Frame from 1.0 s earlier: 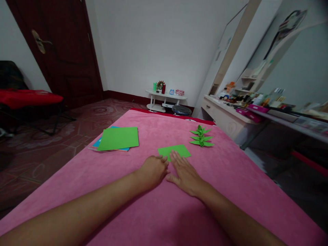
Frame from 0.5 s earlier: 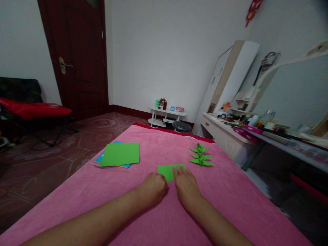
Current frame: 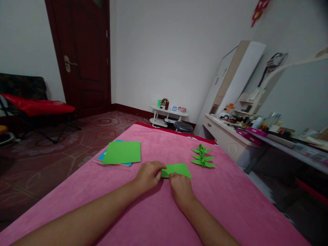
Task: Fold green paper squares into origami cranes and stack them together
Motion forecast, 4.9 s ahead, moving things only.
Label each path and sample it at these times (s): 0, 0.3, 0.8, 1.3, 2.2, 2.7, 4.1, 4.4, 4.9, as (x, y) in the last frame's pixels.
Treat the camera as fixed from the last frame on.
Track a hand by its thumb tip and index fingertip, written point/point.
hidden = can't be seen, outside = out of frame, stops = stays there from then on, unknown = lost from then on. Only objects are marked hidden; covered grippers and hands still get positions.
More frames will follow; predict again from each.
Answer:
folded green origami paper: (175, 171) (169, 168) (166, 189) (168, 179) (169, 180) (166, 168) (169, 172) (170, 174) (171, 173)
left hand: (160, 173)/(167, 171) (151, 161)/(159, 154) (159, 184)/(170, 189) (163, 186)/(156, 186) (168, 186)/(167, 176) (168, 171)/(164, 169) (166, 165)/(163, 170) (167, 167)/(166, 170) (166, 166)/(165, 167)
right hand: (177, 181)/(172, 181) (180, 174)/(172, 172) (177, 198)/(171, 196) (177, 180)/(180, 189) (177, 184)/(178, 188) (172, 169)/(174, 173) (176, 169)/(175, 170) (176, 169)/(178, 170) (178, 168)/(180, 170)

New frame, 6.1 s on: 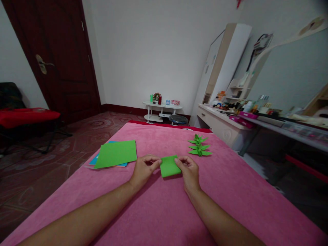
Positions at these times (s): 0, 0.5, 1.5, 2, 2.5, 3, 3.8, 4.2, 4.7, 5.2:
folded green origami paper: (170, 166) (171, 167) (171, 167) (168, 176) (164, 165) (166, 167) (167, 179) (166, 175) (166, 161) (166, 161)
left hand: (162, 161)/(162, 162) (162, 161)/(162, 163) (162, 161)/(160, 165) (166, 171)/(165, 171) (161, 163)/(154, 173) (162, 164)/(157, 174) (166, 171)/(159, 180) (162, 161)/(162, 168) (170, 170)/(168, 171) (164, 163)/(167, 174)
right hand: (177, 159)/(179, 161) (177, 159)/(180, 161) (176, 159)/(181, 158) (171, 165)/(176, 160) (169, 165)/(169, 161) (171, 164)/(170, 166) (168, 166)/(167, 164) (172, 169)/(177, 173) (172, 162)/(175, 169) (172, 163)/(175, 169)

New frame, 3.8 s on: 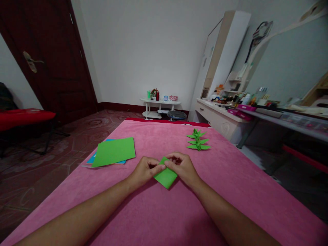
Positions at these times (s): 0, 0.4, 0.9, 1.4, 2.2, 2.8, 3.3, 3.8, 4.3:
folded green origami paper: (166, 174) (165, 170) (164, 157) (164, 156) (162, 150) (164, 153) (163, 152) (161, 151) (166, 151)
left hand: (165, 166)/(157, 175) (160, 156)/(161, 164) (168, 165)/(167, 166) (162, 159)/(166, 169) (162, 158)/(160, 168) (164, 161)/(161, 170) (162, 160)/(158, 169) (165, 164)/(163, 168) (155, 159)/(154, 163)
right hand: (166, 161)/(165, 160) (170, 165)/(175, 168) (171, 157)/(174, 164) (171, 158)/(174, 164) (171, 158)/(170, 159) (171, 161)/(173, 166) (169, 160)/(172, 167) (166, 160)/(170, 169) (171, 160)/(175, 168)

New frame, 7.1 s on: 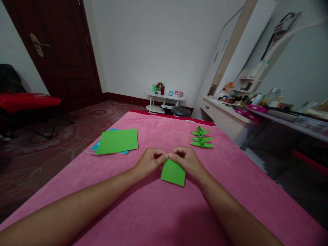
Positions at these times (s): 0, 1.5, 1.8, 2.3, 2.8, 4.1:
folded green origami paper: (174, 172) (163, 151) (165, 151) (169, 143) (163, 149) (159, 168)
left hand: (170, 156)/(167, 165) (159, 150)/(160, 141) (160, 149)/(158, 139) (157, 144)/(159, 144) (162, 150)/(159, 154) (163, 165)/(163, 167)
right hand: (168, 155)/(172, 160) (177, 147)/(179, 158) (179, 147)/(182, 156) (184, 145)/(184, 152) (179, 147)/(176, 151) (172, 155)/(174, 149)

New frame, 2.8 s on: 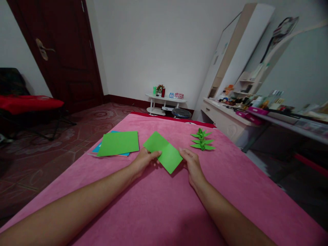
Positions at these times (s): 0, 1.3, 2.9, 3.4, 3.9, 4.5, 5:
folded green origami paper: (163, 152) (160, 171) (162, 171) (161, 171) (158, 169) stops
left hand: (162, 152)/(160, 156) (164, 167)/(164, 169) (157, 183)/(163, 182) (158, 183)/(161, 182) (156, 184)/(157, 185) (156, 185)/(156, 187) unknown
right hand: (180, 150)/(177, 154) (173, 157)/(175, 151) (176, 176)/(175, 177) (171, 173)/(171, 174) (169, 169)/(169, 170) (166, 166)/(167, 164) (165, 167)/(166, 166)

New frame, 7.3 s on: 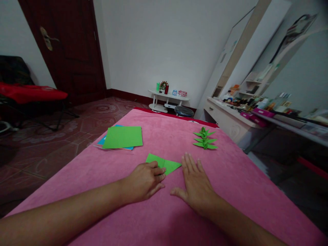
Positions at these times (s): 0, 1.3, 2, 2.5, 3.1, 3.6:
left hand: (164, 186)/(166, 180) (151, 169)/(154, 170) (164, 156)/(161, 162) (159, 175)/(158, 175) (149, 179)/(159, 179) (151, 180)/(157, 181)
right hand: (170, 191)/(182, 160) (169, 173)/(162, 167) (177, 146)/(176, 136) (172, 180)/(163, 180) (170, 174)/(164, 177) (170, 168)/(172, 171)

